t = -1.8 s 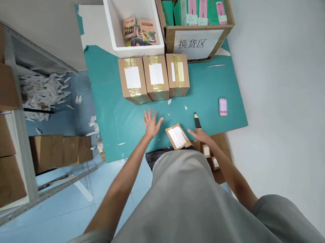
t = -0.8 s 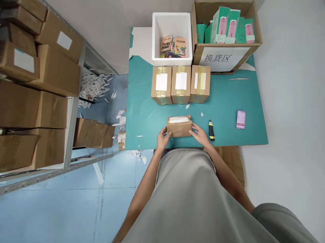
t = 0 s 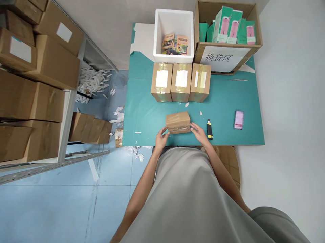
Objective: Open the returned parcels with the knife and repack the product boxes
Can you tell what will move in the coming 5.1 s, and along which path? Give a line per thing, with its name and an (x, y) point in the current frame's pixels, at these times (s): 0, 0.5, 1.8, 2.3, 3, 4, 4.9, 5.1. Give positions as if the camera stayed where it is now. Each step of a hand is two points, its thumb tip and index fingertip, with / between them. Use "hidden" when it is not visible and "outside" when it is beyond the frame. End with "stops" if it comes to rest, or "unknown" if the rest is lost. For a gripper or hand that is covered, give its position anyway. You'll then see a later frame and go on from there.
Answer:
small cardboard parcel: (178, 123) (180, 127) (180, 127) (181, 134) hidden (179, 127) stops
black and yellow utility knife: (209, 130) (209, 130) (209, 130) (209, 130) (209, 130) (209, 127) (207, 115) (209, 96)
left hand: (169, 131)/(167, 127) (171, 131)/(168, 126) (169, 134)/(168, 130) (170, 142)/(171, 137) unknown
right hand: (189, 128)/(189, 122) (190, 128)/(190, 125) (190, 130)/(190, 125) (191, 139)/(189, 134) unknown

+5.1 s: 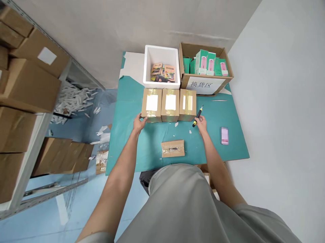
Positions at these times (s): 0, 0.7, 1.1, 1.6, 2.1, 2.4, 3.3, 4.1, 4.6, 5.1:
small cardboard parcel: (173, 148) (173, 148) (175, 148) (176, 145) (176, 145) (173, 146) (178, 146) (178, 146) (182, 140) (180, 142)
black and yellow utility knife: (198, 117) (205, 118) (181, 148) (172, 149) (179, 147) (211, 143) (189, 145) (188, 144) (195, 141) (184, 149)
taped carton with white label: (152, 105) (164, 105) stops
taped carton with white label: (170, 105) (182, 103) stops
taped carton with yellow-striped label: (188, 105) (198, 103) stops
left hand: (147, 116)/(143, 112) (163, 128)/(156, 121) (171, 152)/(168, 144) (170, 152)/(169, 142) (171, 152)/(169, 142) (169, 151)/(166, 142) (174, 147)/(177, 140) (175, 146)/(177, 139) (177, 144)/(178, 134) (173, 147)/(173, 137)
right hand: (195, 118)/(197, 116) (202, 121)/(204, 116) (184, 150)/(180, 145) (175, 151)/(171, 145) (184, 148)/(179, 144) (212, 145)/(210, 143) (185, 146)/(187, 147) (184, 144)/(185, 145) (190, 141)/(189, 141) (184, 152)/(183, 144)

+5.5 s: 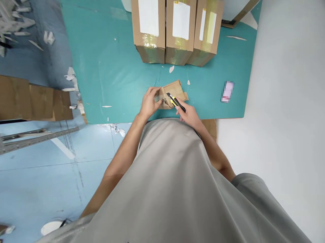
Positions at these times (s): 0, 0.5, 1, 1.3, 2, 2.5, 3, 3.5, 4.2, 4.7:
small cardboard parcel: (172, 95) (167, 98) (167, 98) (167, 98) (166, 99) (166, 100) (166, 100) (172, 98) (172, 98) (172, 103)
black and yellow utility knife: (176, 102) (167, 105) (164, 105) (165, 107) (178, 100) (184, 97) (183, 96) (181, 102) (179, 100) (179, 105)
left hand: (162, 100)/(163, 88) (158, 95)/(157, 94) (158, 95)/(156, 94) (158, 94)/(157, 94) (156, 93)/(155, 89) (156, 105)/(157, 91) (161, 104)/(160, 87) (173, 106)/(173, 93) (173, 106)/(172, 94) (173, 104)/(173, 96)
right hand: (175, 106)/(174, 97) (169, 109)/(165, 99) (166, 109)/(162, 100) (166, 111)/(161, 103) (175, 107)/(177, 95) (178, 102)/(181, 100) (181, 101)/(181, 96) (181, 106)/(183, 97) (181, 106)/(183, 95) (184, 112)/(182, 103)

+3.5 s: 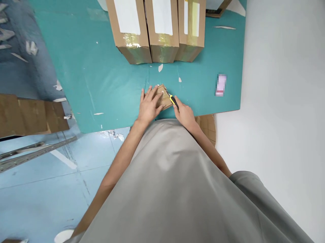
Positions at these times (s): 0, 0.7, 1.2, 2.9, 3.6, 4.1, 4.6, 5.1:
black and yellow utility knife: (173, 101) (171, 99) (171, 104) hidden (161, 108) (178, 102) (194, 92) (178, 92)
left hand: (165, 106)/(164, 93) (166, 106)/(164, 94) (165, 104)/(165, 95) (157, 111)/(150, 99) stops
right hand: (173, 105)/(174, 96) (173, 105)/(174, 94) (177, 112)/(175, 102) unknown

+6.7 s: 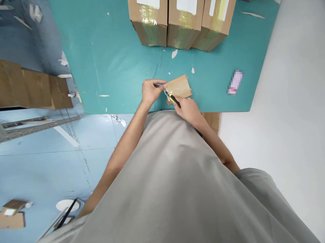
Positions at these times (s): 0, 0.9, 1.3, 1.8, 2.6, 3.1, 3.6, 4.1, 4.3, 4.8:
small cardboard parcel: (178, 89) (171, 91) (164, 85) (161, 90) (160, 90) (160, 95) (159, 93) (170, 90) (172, 90) (173, 94)
black and yellow utility knife: (174, 100) (209, 93) stops
left hand: (165, 86)/(165, 83) (148, 89)/(144, 86) (157, 95)/(151, 94) (158, 94)/(150, 88) (160, 90)/(155, 87) (160, 89)/(156, 86) (159, 92)/(152, 86) (154, 102)/(158, 104) (158, 105)/(157, 107) (163, 99)/(166, 101)
right hand: (172, 102)/(170, 98) (186, 90)/(185, 89) (176, 92)/(175, 91) (168, 88)/(170, 78) (158, 90)/(156, 77) unknown

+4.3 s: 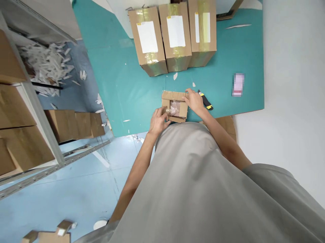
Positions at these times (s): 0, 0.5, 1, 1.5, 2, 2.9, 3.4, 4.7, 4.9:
small cardboard parcel: (175, 107) (176, 109) (175, 109) (176, 106) (175, 105) (178, 97) stops
translucent white wrapping bag: (175, 107) (175, 107) (175, 107) (176, 105) (174, 106) (177, 105) (161, 112) (166, 114) (158, 109)
left hand: (169, 120)/(168, 121) (172, 114)/(175, 115) (166, 115)/(165, 111) (169, 109)/(173, 108) (166, 111)/(170, 108) (167, 110)/(171, 107) (150, 114)/(149, 110) (154, 107)/(155, 103) (146, 104)/(147, 104)
right hand: (184, 97)/(184, 93) (180, 108)/(178, 110) (191, 110)/(184, 109) (182, 110)/(178, 105) (180, 108)/(178, 106) (183, 97)/(185, 99) (176, 100)/(179, 97) (178, 111)/(182, 110) (185, 117)/(187, 118)

